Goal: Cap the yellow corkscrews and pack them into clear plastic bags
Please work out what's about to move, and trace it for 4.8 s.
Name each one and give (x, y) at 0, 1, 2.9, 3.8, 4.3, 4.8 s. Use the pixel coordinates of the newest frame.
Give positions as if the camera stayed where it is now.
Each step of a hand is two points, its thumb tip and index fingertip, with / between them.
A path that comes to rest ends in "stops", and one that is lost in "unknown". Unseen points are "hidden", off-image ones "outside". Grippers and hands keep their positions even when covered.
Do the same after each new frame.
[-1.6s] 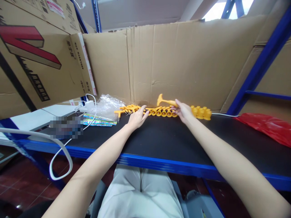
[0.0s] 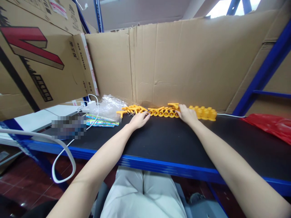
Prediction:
capped yellow corkscrew: (174, 106) (178, 107) (181, 107) stops
yellow T-handle corkscrew: (121, 113) (121, 113) (124, 111) (125, 112) (141, 115) (144, 118)
yellow corkscrew cap: hidden hidden (174, 118) (166, 117) (160, 118) (161, 118)
left hand: (150, 115)/(150, 115) (150, 116)/(150, 116) (125, 118)/(125, 112) (125, 114)/(126, 112) (142, 117)/(141, 115) (142, 120)/(142, 117)
right hand: (177, 111)/(179, 107) (178, 113)/(181, 108) (176, 114)/(175, 114) (164, 121)/(165, 118) (162, 121)/(159, 117) (162, 122)/(160, 118)

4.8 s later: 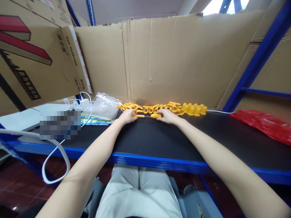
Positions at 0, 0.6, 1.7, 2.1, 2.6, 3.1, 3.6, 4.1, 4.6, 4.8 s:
yellow T-handle corkscrew: (139, 116) (139, 116) (141, 116) (141, 116) (141, 115) (142, 114) (143, 114) (143, 114) (161, 91) (181, 88)
yellow corkscrew cap: (156, 116) (155, 116) (153, 115) (152, 115) (153, 115) (153, 114) (153, 114) (153, 113) (172, 94) (188, 95)
left hand: (137, 118)/(137, 115) (138, 118)/(138, 116) (141, 118)/(140, 116) (141, 118)/(140, 116) (140, 116)/(140, 114) (141, 117)/(141, 113) (144, 115)/(141, 114) (144, 115)/(141, 114) (143, 111)/(140, 101) (141, 112)/(139, 103)
right hand: (157, 119)/(155, 115) (157, 118)/(155, 116) (152, 116)/(153, 113) (154, 117)/(155, 115) (155, 116)/(156, 116) (157, 108)/(156, 119) (155, 116)/(154, 112) (156, 113)/(154, 115) (173, 95)/(175, 96) (183, 96)/(188, 94)

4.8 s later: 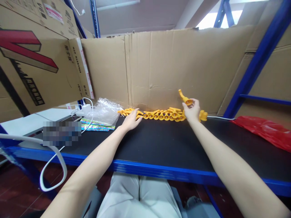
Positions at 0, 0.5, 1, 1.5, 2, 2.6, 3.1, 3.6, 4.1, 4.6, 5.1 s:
yellow T-handle corkscrew: (181, 94) (175, 104) (176, 108) (175, 111) stops
yellow corkscrew cap: (188, 102) (179, 110) (180, 113) stops
yellow T-handle corkscrew: hidden hidden hidden hidden hidden hidden hidden (137, 113) (138, 108) (143, 122) (150, 124)
yellow corkscrew cap: hidden hidden hidden hidden hidden hidden hidden hidden (203, 115) (200, 115) (196, 109)
left hand: (141, 118)/(139, 109) (141, 119)/(139, 111) (140, 120)/(141, 116) (134, 116)/(131, 114) (99, 111)/(86, 106) (111, 118)/(105, 108) (136, 117)/(141, 113) (140, 118)/(140, 116) (136, 110)/(137, 108) (147, 115)/(143, 117) (151, 120)/(147, 120)
right hand: (183, 102)/(187, 100) (179, 113)/(179, 108) (179, 115)/(180, 111) (180, 113)/(180, 109) (180, 114)/(179, 110) (180, 114)/(180, 110) (182, 113)/(181, 109) (207, 110)/(211, 104) (198, 116)/(203, 113) (189, 119)/(193, 118) (193, 112)/(197, 111)

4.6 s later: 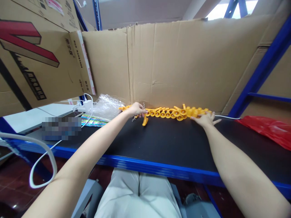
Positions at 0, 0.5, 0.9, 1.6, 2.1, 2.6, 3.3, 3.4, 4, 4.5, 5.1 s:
yellow T-handle corkscrew: (145, 119) (152, 121) (149, 123) (149, 122) (150, 121) (150, 117) (148, 116) stops
yellow corkscrew cap: (204, 113) (200, 107) (174, 109) (168, 118) (165, 118) (161, 117) (159, 116) (159, 117) (160, 115) stops
left hand: (149, 113)/(145, 114) (153, 117)/(149, 118) (152, 119)/(149, 117) (150, 122)/(148, 123) (150, 122)/(149, 122) (150, 118)/(149, 116) (148, 118)/(147, 116) stops
right hand: (192, 118)/(196, 117) (196, 110)/(201, 109) (175, 112)/(175, 108) (170, 121)/(168, 117) (166, 121)/(163, 117) (162, 120)/(158, 117) (162, 110)/(163, 121) (163, 110)/(162, 121) (163, 109)/(162, 122) (163, 109)/(163, 122) (161, 118)/(160, 114)

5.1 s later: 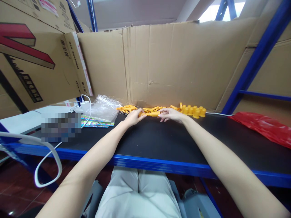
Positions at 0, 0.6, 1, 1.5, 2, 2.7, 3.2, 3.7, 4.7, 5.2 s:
yellow T-handle corkscrew: (145, 114) (146, 114) (145, 114) (150, 102) (164, 106) hidden hidden hidden hidden hidden
yellow corkscrew cap: (155, 114) (155, 114) (154, 114) (163, 103) (171, 108) hidden hidden hidden hidden hidden
yellow T-handle corkscrew: hidden hidden hidden hidden hidden (129, 108) (131, 108) (130, 104) (139, 114) (139, 113)
yellow corkscrew cap: hidden hidden hidden hidden hidden hidden (201, 112) (197, 114) (168, 111) (159, 116)
left hand: (146, 116)/(144, 114) (147, 116)/(144, 114) (147, 116)/(144, 114) (145, 111)/(144, 102) (128, 110)/(130, 108) (129, 113)/(132, 109) (131, 113)/(133, 113) (129, 105)/(132, 102) (136, 116)/(139, 113) (136, 116)/(139, 112)
right hand: (158, 116)/(157, 113) (158, 116)/(157, 114) (158, 114)/(157, 116) (165, 101)/(165, 103) (167, 110)/(166, 108) (182, 97)/(184, 91) (196, 113)/(195, 111) (193, 114)/(200, 114) (165, 113)/(167, 110) (161, 119)/(161, 115)

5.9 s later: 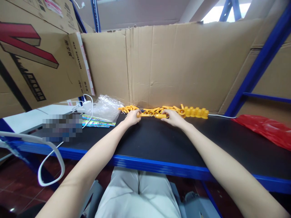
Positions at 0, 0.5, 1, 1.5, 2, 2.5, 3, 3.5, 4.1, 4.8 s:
left hand: (140, 118)/(142, 114) (144, 118)/(146, 115) (144, 117)/(146, 114) (144, 118)/(145, 114) (144, 118)/(145, 114) (147, 116)/(145, 114) stops
right hand: (162, 119)/(162, 116) (160, 119)/(158, 115) (161, 113)/(162, 116) (160, 113)/(161, 117) (160, 117)/(159, 112) (160, 115)/(159, 115) (160, 116)/(161, 116) (158, 116)/(160, 117) (161, 109)/(161, 120) (160, 109)/(158, 116)

